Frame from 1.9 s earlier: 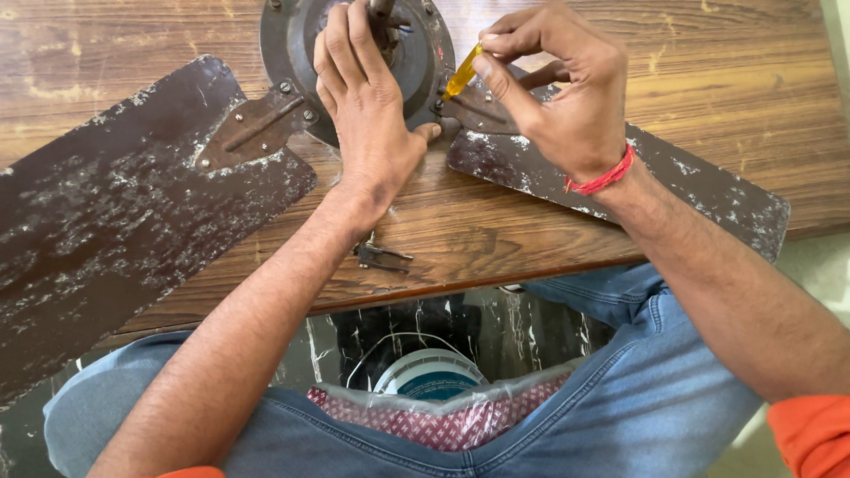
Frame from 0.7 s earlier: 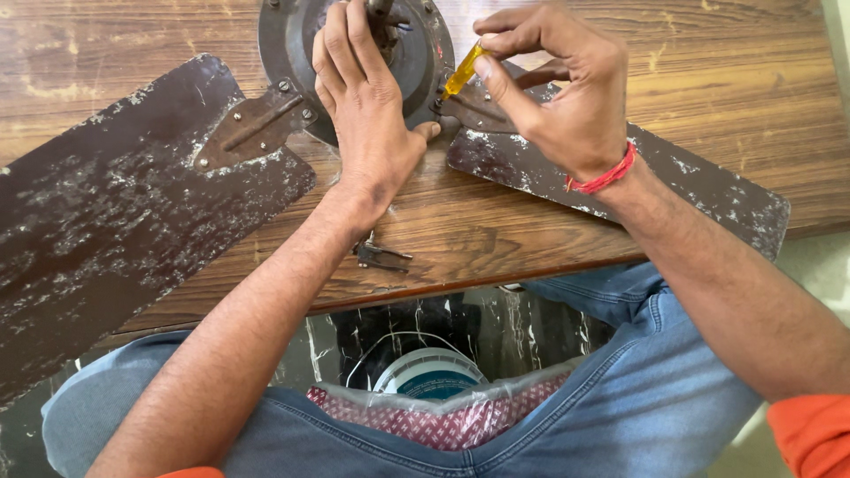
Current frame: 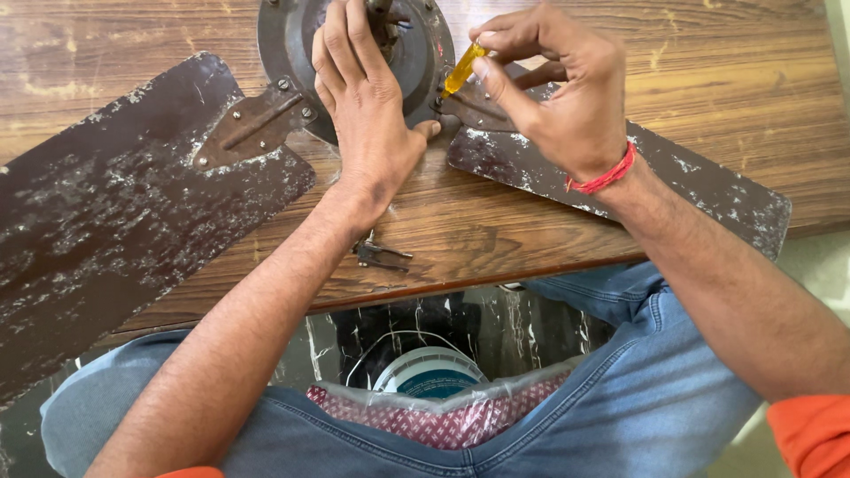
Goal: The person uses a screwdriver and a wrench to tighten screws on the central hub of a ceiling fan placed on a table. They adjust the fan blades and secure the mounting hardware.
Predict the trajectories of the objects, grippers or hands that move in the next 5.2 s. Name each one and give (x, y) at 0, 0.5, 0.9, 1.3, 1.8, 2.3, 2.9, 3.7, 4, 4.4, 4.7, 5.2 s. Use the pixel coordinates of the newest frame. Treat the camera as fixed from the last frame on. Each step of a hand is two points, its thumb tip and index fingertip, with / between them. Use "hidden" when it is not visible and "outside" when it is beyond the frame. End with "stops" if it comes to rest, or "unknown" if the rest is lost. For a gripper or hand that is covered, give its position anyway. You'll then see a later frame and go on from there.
right hand: (487, 64)/(493, 57) (490, 62)/(494, 55) (480, 58)/(493, 55) (485, 58)/(495, 57) (486, 64)/(491, 59) (486, 70)/(491, 52) (487, 69)/(491, 55) (479, 64)/(486, 53) (483, 68)/(486, 50) (477, 68)/(489, 52) (475, 66)/(490, 50) (483, 70)/(484, 39)

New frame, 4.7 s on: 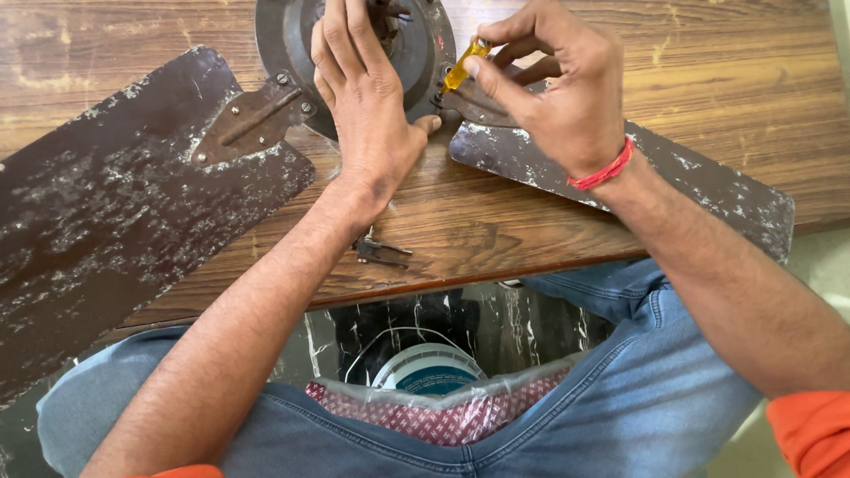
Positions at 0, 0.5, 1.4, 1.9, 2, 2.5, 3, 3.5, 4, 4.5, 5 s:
yellow screwdriver: (462, 66) (464, 64) (461, 65) (460, 69) (461, 69) (463, 71) (466, 65) (468, 48) (464, 59) stops
brown three-blade ceiling fan: (355, 48) (356, 48) (354, 49) (355, 51) (355, 52) (355, 47) (356, 40) (354, 30) stops
right hand: (474, 58)/(490, 42) (483, 63)/(485, 30) (472, 64)/(488, 42) (464, 66)/(493, 57) (457, 63)/(489, 55) (453, 62)/(494, 65) (452, 50)/(496, 63) (451, 57)/(468, 22) (450, 59)/(474, 43) (455, 63)/(458, 29) (467, 53)/(472, 33)

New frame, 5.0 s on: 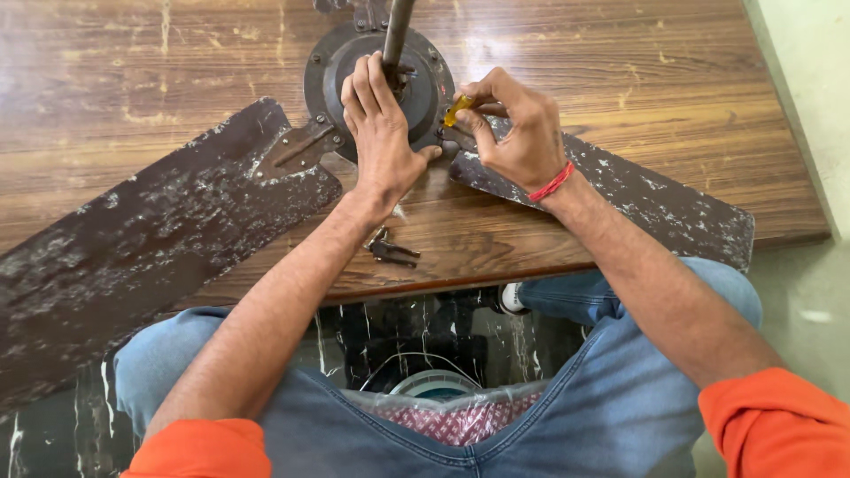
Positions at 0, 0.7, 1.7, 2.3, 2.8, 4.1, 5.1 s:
yellow screwdriver: (456, 112) (489, 92) (441, 224) (458, 215) stops
brown three-blade ceiling fan: (379, 90) (379, 96) (379, 101) (384, 100) (396, 113) (395, 122) (385, 110)
black metal shackle bracket: (393, 254) (393, 254) (393, 254) (391, 268) (390, 165) outside outside
left hand: (440, 150)/(373, 54) (444, 150)/(371, 49) (397, 82)/(327, 32) (356, 74)/(340, 55) (360, 62)/(340, 21) outside outside
right hand: (464, 109)/(466, 95) (503, 82)/(510, 61) (439, 227)/(423, 205) (399, 279)/(400, 254) (430, 159)/(412, 164) outside outside

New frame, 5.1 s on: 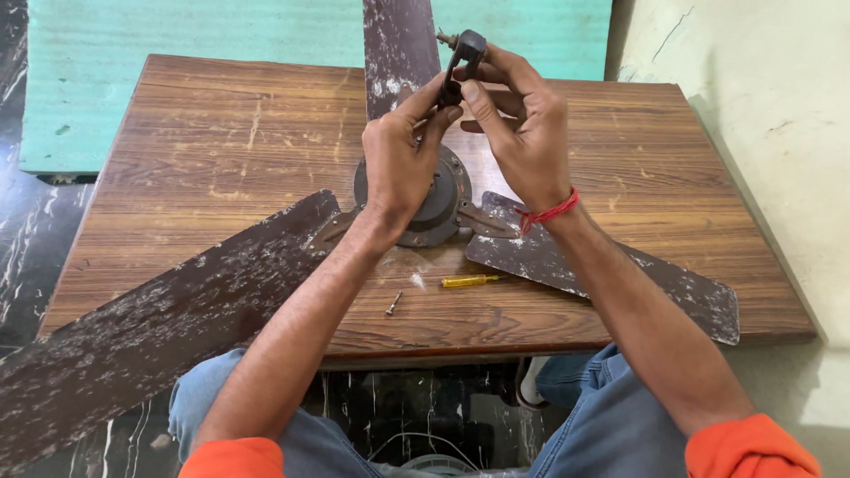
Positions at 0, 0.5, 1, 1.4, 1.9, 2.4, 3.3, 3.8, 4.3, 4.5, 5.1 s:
black metal shackle bracket: (461, 64) (456, 63) (458, 61) (455, 61) (458, 65) (450, 71) stops
small metal bolt: (393, 303) (393, 303) (421, 244) (448, 187) (491, 95) (477, 100) (472, 105) (471, 105) (465, 105) stops
right hand: (469, 85)/(473, 42) (471, 170)/(463, 178) (403, 318)/(379, 308) (403, 266)/(391, 255) (509, 109)/(504, 98) (497, 114)/(491, 97) (488, 115)/(487, 97) (491, 111)/(483, 104) (481, 126)/(478, 109) (484, 116)/(476, 106) (476, 123)/(476, 110)

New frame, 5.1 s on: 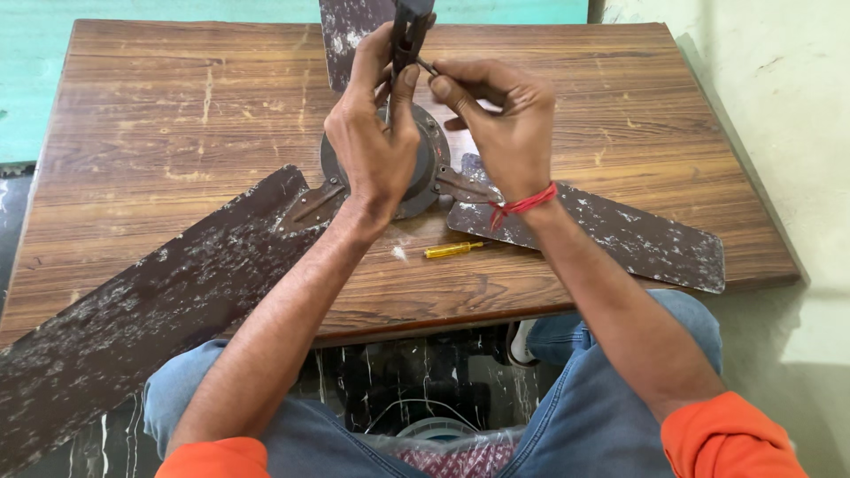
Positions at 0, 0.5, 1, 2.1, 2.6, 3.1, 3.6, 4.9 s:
yellow screwdriver: (453, 248) (453, 248) (453, 248) (438, 249) (478, 127) (449, 89) (455, 95) (446, 96)
black metal shackle bracket: (410, 29) (411, 29) (413, 26) (405, 26) (409, 30) (407, 43) (406, 56) (412, 36)
left hand: (407, 69)/(393, 26) (409, 70)/(392, 24) (407, 70)/(392, 25) (406, 65)/(390, 28) (407, 62)/(392, 22) (403, 67)/(398, 51) (407, 66)/(398, 37) (406, 67)/(394, 23)
right hand: (442, 82)/(441, 67) (442, 71)/(438, 66) (440, 60)/(429, 54) (448, 257)/(438, 239) (496, 134)/(474, 145) (450, 75)/(446, 79) (452, 87)/(451, 83) (431, 98)/(428, 82)

